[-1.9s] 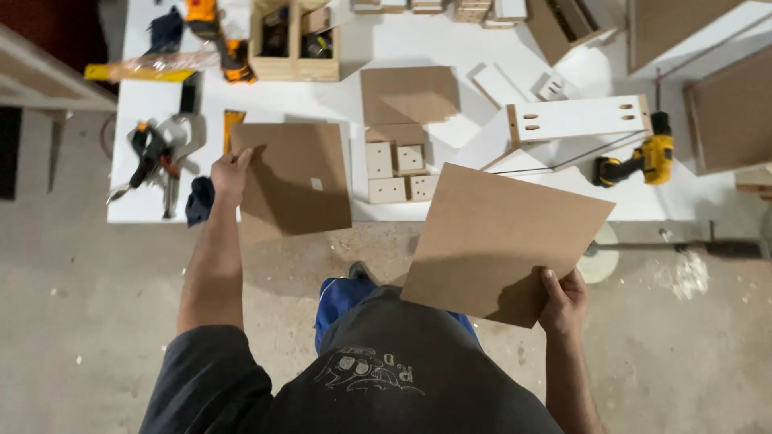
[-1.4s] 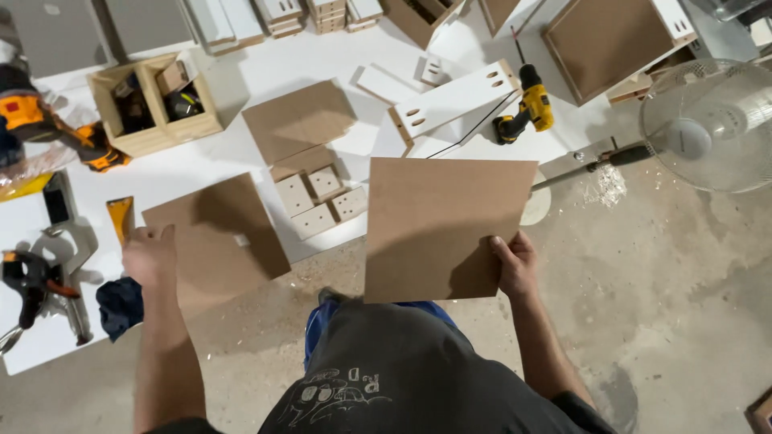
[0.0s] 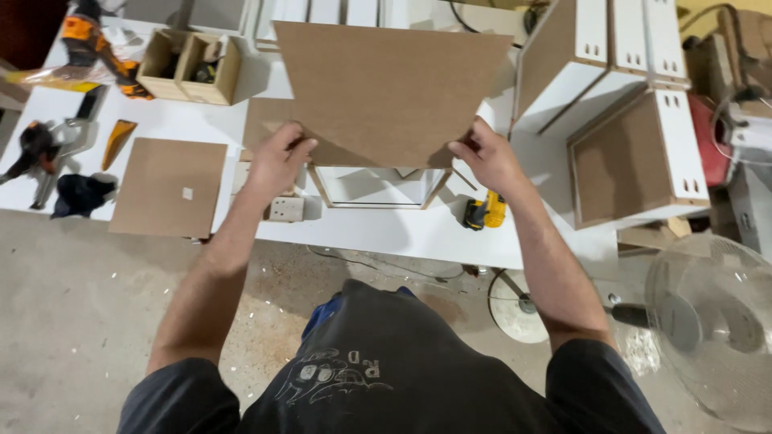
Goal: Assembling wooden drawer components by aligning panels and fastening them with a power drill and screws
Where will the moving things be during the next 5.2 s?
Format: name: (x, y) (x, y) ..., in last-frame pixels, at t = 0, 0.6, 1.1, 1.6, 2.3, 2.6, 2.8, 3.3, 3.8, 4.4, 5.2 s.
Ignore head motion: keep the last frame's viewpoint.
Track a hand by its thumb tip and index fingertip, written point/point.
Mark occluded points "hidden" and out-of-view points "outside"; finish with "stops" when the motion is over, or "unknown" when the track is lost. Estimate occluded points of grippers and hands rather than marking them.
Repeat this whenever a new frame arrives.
plain brown hardboard panel: (386, 102) (396, 109) (392, 134) (386, 149) (380, 159) (381, 164) (377, 164) (377, 170) (378, 174) stops
white drawer frame: (379, 187) (379, 187) (379, 187) (379, 187) (379, 187) (379, 187) (379, 187) (379, 187) (381, 154) stops
left hand: (313, 142)/(306, 136) (312, 150)/(306, 148) (320, 156)/(309, 155) (318, 153)/(308, 159) (321, 151)/(315, 161) (327, 157)/(310, 164) (325, 148)/(297, 160) (324, 155)/(322, 150) (330, 160)/(330, 154) (349, 169)/(345, 143) (354, 168)/(356, 141)
right hand: (454, 145)/(459, 134) (452, 162)/(453, 156) (450, 159)/(449, 156) (449, 165)/(448, 160) (440, 157)/(458, 170) (442, 161)/(453, 166) (445, 157)/(449, 160) (442, 164)/(445, 156) (438, 166)/(444, 160) (415, 176)/(431, 153) (377, 239)/(376, 214)

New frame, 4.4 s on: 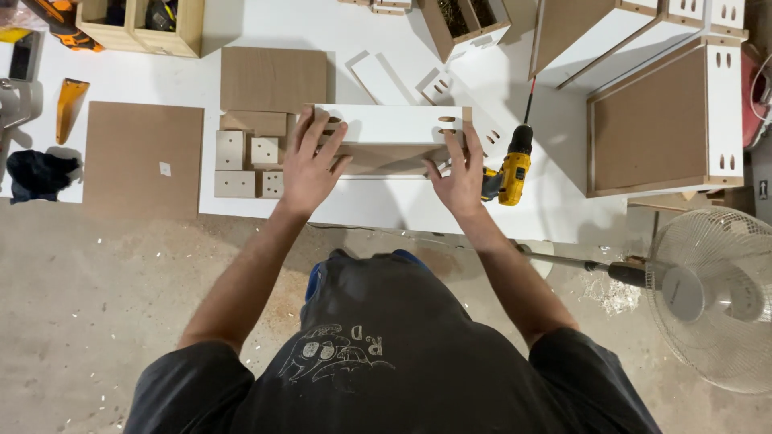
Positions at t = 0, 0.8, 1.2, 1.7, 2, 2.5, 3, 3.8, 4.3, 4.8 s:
plain brown hardboard panel: (388, 159) (390, 158) (400, 156) (405, 154) (400, 158) (388, 160) (385, 158) (351, 196) (356, 198) (358, 203)
white drawer frame: (391, 135) (392, 131) (393, 131) (393, 128) (391, 129) (390, 132) (391, 131) (373, 182) (382, 190) (384, 198)
left hand: (351, 150)/(347, 124) (356, 147)/(358, 118) (380, 138)/(395, 122) (380, 143)/(396, 121) (391, 168)/(388, 127) (343, 139)/(299, 110) (332, 141)/(306, 110) (342, 119)/(337, 100) (352, 121)/(361, 119) (351, 123)/(362, 119)
right hand: (426, 155)/(447, 133) (380, 214)/(378, 188) (374, 212)/(377, 183) (371, 212)/(376, 183) (375, 209)/(383, 182) (440, 143)/(475, 104) (437, 146)/(475, 104) (393, 191)/(370, 196) (388, 151)/(374, 157) (396, 163)/(386, 165)

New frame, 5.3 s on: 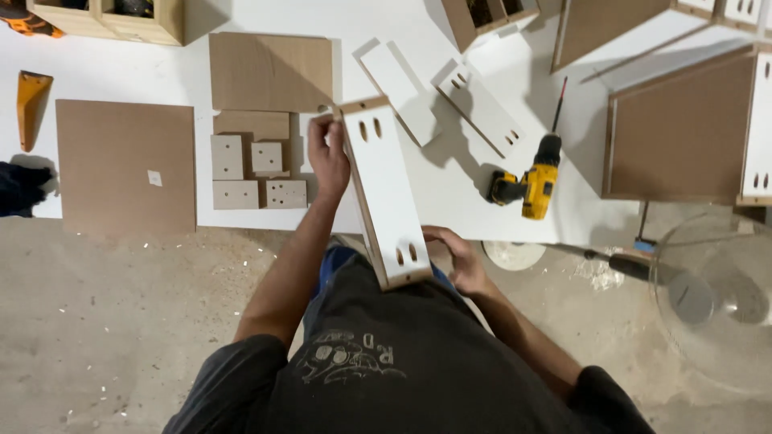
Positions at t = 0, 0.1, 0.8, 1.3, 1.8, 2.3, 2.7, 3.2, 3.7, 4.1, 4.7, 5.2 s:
plain brown hardboard panel: (359, 207) (358, 206) (381, 192) (382, 185) (376, 180) (473, 328) (641, 294) (643, 150) (639, 138) (633, 132) stops
white drawer frame: (384, 193) (378, 185) (391, 161) (395, 156) (395, 147) (502, 299) (691, 281) (683, 126) (677, 116) (671, 110) (645, 125) (645, 125)
left hand: (334, 123)/(339, 122) (321, 124)/(326, 119) (325, 175)/(296, 146) (330, 167)/(299, 117) (337, 165)/(307, 111) (407, 294)/(430, 203) (411, 222)/(410, 191) (431, 204)/(419, 181) (459, 196)/(444, 171) (472, 192)/(458, 168) (402, 224)/(388, 239) (198, 226)/(194, 226)
right hand: (440, 291)/(422, 225) (419, 317)/(435, 223) (444, 203)/(486, 172) (446, 194)/(494, 165) (391, 220)/(419, 134) (510, 361)/(559, 309) (699, 318)/(755, 321) (690, 142)/(742, 148) (696, 128)/(739, 141) (694, 125)/(734, 134) (482, 202)/(483, 202) (363, 213)/(368, 213)

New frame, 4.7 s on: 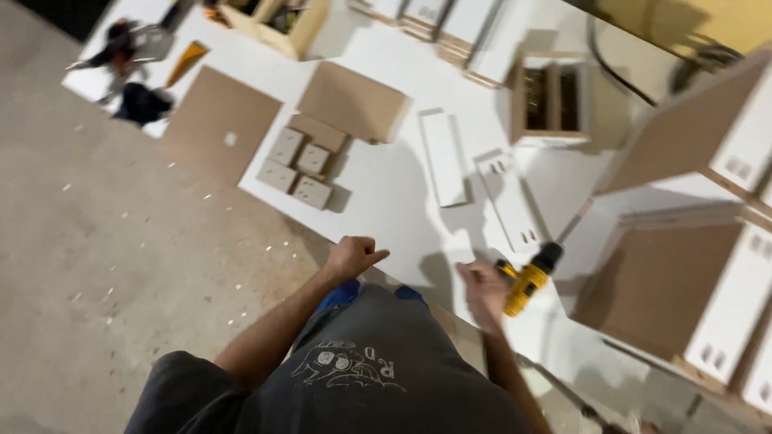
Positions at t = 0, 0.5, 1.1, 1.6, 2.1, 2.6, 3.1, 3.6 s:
small white sticker: (230, 139) (230, 139) (230, 139) (228, 135) (233, 138) (225, 152) (215, 169) (280, 247)
left hand: (385, 253)/(368, 260) (237, 184)/(235, 183) (210, 164)/(203, 122) (215, 165)/(207, 122) (219, 165)/(211, 124) (223, 164)/(214, 124) (208, 156)/(201, 127) (281, 236)/(288, 231)
right hand: (461, 267)/(462, 267) (364, 235)/(369, 238) (226, 130)/(218, 125) (230, 132)/(220, 127) (235, 135)/(230, 128) (233, 134)/(227, 129) (208, 166)/(212, 161) (272, 250)/(288, 236)

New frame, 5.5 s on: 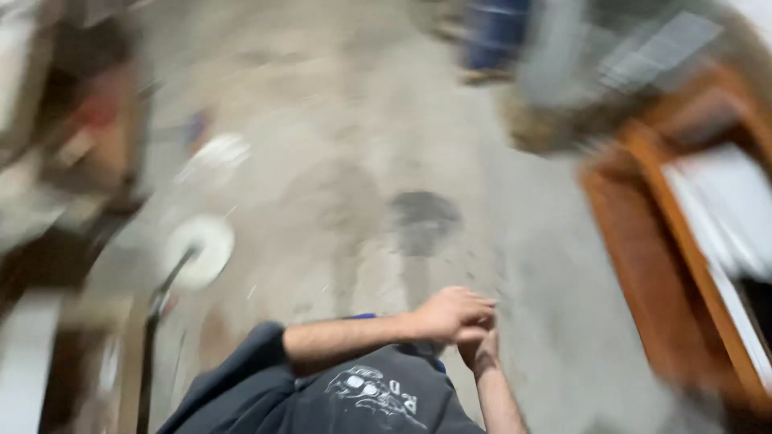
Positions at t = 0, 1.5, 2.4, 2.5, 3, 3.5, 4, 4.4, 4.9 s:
left hand: (479, 330)/(481, 316) outside outside outside outside outside outside outside outside
right hand: (486, 307)/(466, 303) outside/(1, 260) outside outside outside outside outside outside outside

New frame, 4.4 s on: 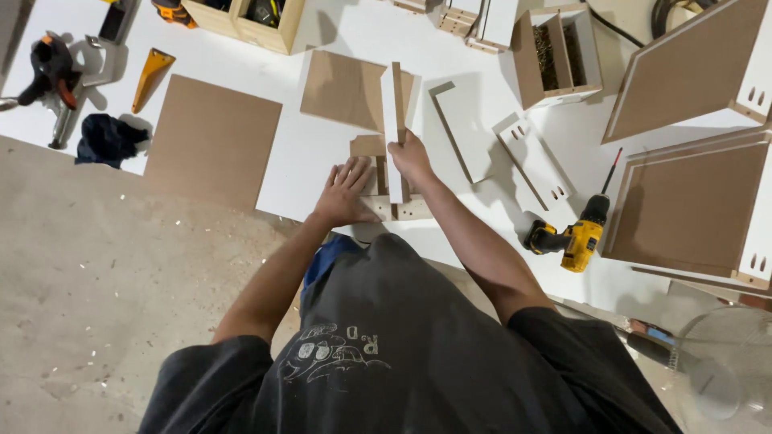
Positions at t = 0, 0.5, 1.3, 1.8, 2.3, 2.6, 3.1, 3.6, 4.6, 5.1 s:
long white drawer side board: (396, 135) (367, 129) (372, 131) (377, 134) (379, 124) stops
short white grooved board with pocket holes: outside outside outside outside outside outside outside outside (476, 157) (467, 186)
left hand: (378, 221)/(372, 169) (378, 221)/(363, 168) (380, 219)/(365, 166) (363, 221)/(360, 164) (361, 215)/(361, 158) (361, 201)/(355, 152) (339, 146)/(332, 128) (338, 140)/(330, 121) (358, 182)/(348, 155) (434, 209)/(423, 187)
right hand: (387, 146)/(397, 128) (358, 136)/(373, 122) (362, 141)/(377, 124) (363, 140)/(378, 126) (461, 161)/(476, 139) (469, 181)/(485, 160) (429, 14)/outside outside (474, 177)/(479, 173) (461, 202)/(459, 201)

